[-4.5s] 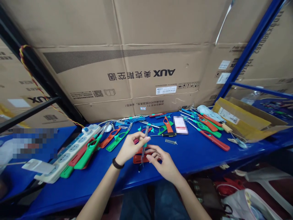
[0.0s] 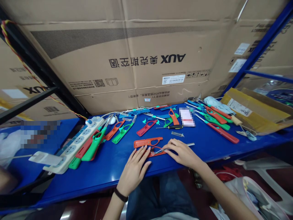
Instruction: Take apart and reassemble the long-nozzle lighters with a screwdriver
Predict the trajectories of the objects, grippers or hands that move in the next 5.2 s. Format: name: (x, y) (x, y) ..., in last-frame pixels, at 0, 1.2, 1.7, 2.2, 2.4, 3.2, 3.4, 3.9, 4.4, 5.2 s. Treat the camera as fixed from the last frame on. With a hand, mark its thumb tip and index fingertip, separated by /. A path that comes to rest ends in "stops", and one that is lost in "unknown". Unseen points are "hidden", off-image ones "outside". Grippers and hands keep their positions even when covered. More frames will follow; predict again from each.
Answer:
right hand: (166, 150)/(162, 150) (166, 151)/(163, 150) (163, 149)/(162, 151) (161, 152)/(160, 152) (160, 150)/(160, 152) (159, 151)/(160, 152) (159, 154)/(160, 153) (160, 153)/(159, 152) (162, 147)/(161, 148) (160, 152)/(159, 153)

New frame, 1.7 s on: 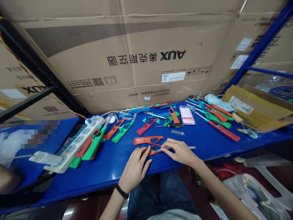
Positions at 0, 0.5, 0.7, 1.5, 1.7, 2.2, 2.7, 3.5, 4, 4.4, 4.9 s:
right hand: (163, 148)/(162, 150) (161, 150)/(160, 151) (160, 149)/(160, 151) (159, 150)/(160, 150) (159, 153)/(160, 152) (160, 152)/(160, 151) (162, 145)/(161, 147) (160, 151)/(159, 152) (160, 150)/(159, 151) (163, 152)/(160, 154) (165, 154)/(161, 152)

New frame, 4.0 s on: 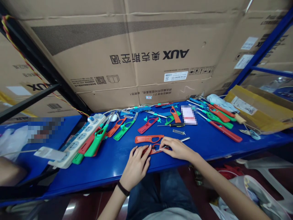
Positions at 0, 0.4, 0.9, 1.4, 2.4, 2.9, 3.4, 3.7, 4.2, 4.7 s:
left hand: (149, 158)/(154, 147) (148, 158)/(154, 147) (148, 158)/(154, 148) (149, 161)/(158, 153) (152, 158)/(158, 152) (154, 150)/(156, 149) (154, 150)/(155, 150) (154, 152)/(156, 150) (154, 152)/(156, 152) (154, 152)/(155, 152)
right hand: (161, 149)/(160, 150) (164, 151)/(161, 152) (165, 153)/(162, 151) (164, 152)/(161, 151) (166, 152)/(162, 147) (170, 146)/(169, 145) (170, 147)/(168, 147) (171, 147)/(168, 148) (171, 147)/(169, 149) (169, 151)/(168, 153)

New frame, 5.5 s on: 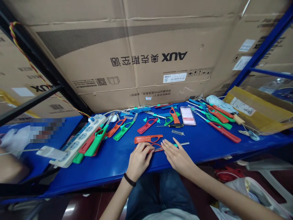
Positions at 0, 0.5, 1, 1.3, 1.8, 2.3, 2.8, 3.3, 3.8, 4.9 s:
small translucent fuel tank: hidden hidden hidden hidden (127, 115) (139, 128) (142, 147) (143, 148) stops
left hand: (153, 150)/(155, 149) (152, 151)/(155, 149) (152, 149)/(154, 146) (143, 137)/(144, 138) (128, 118)/(129, 117) (137, 130)/(139, 127) (141, 150)/(146, 146) (142, 151)/(146, 147) (141, 151)/(146, 147) (144, 151)/(148, 147)
right hand: (165, 152)/(158, 146) (162, 155)/(158, 145) (155, 148)/(152, 144) (154, 145)/(151, 145) (152, 147)/(150, 148) stops

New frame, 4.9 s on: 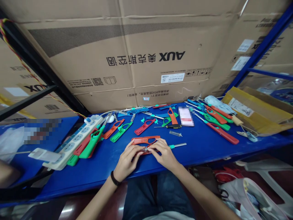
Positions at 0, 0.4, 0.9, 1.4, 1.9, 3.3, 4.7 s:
left hand: (141, 153)/(145, 149) (140, 152)/(144, 148) (137, 159)/(147, 151) (138, 158)/(145, 150) (137, 156)/(142, 149) (139, 162)/(144, 152) (140, 124)/(140, 123)
right hand: (149, 149)/(148, 151) (149, 150)/(147, 148) (149, 149)/(147, 149) (148, 151)/(148, 151) (150, 152)/(147, 151) (158, 154)/(157, 152) (161, 156)/(154, 149)

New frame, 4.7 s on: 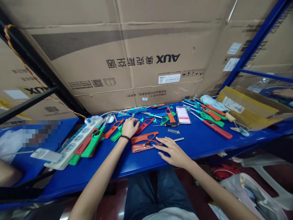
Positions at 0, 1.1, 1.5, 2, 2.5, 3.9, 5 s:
small teal plastic trigger: (141, 120) (150, 140) (152, 141) (153, 144) (152, 146) (150, 150) (150, 149)
left hand: (140, 123)/(139, 123) (149, 141)/(150, 136) (147, 145)/(150, 142) (149, 149)/(150, 148) (149, 150)/(151, 150) (148, 154)/(150, 154) (148, 153)/(150, 154)
right hand: (160, 152)/(153, 146) (154, 141)/(152, 140) (157, 142)/(155, 143) (158, 144)/(157, 145) (156, 145)/(155, 146) (157, 151)/(154, 152) (156, 151)/(153, 153)

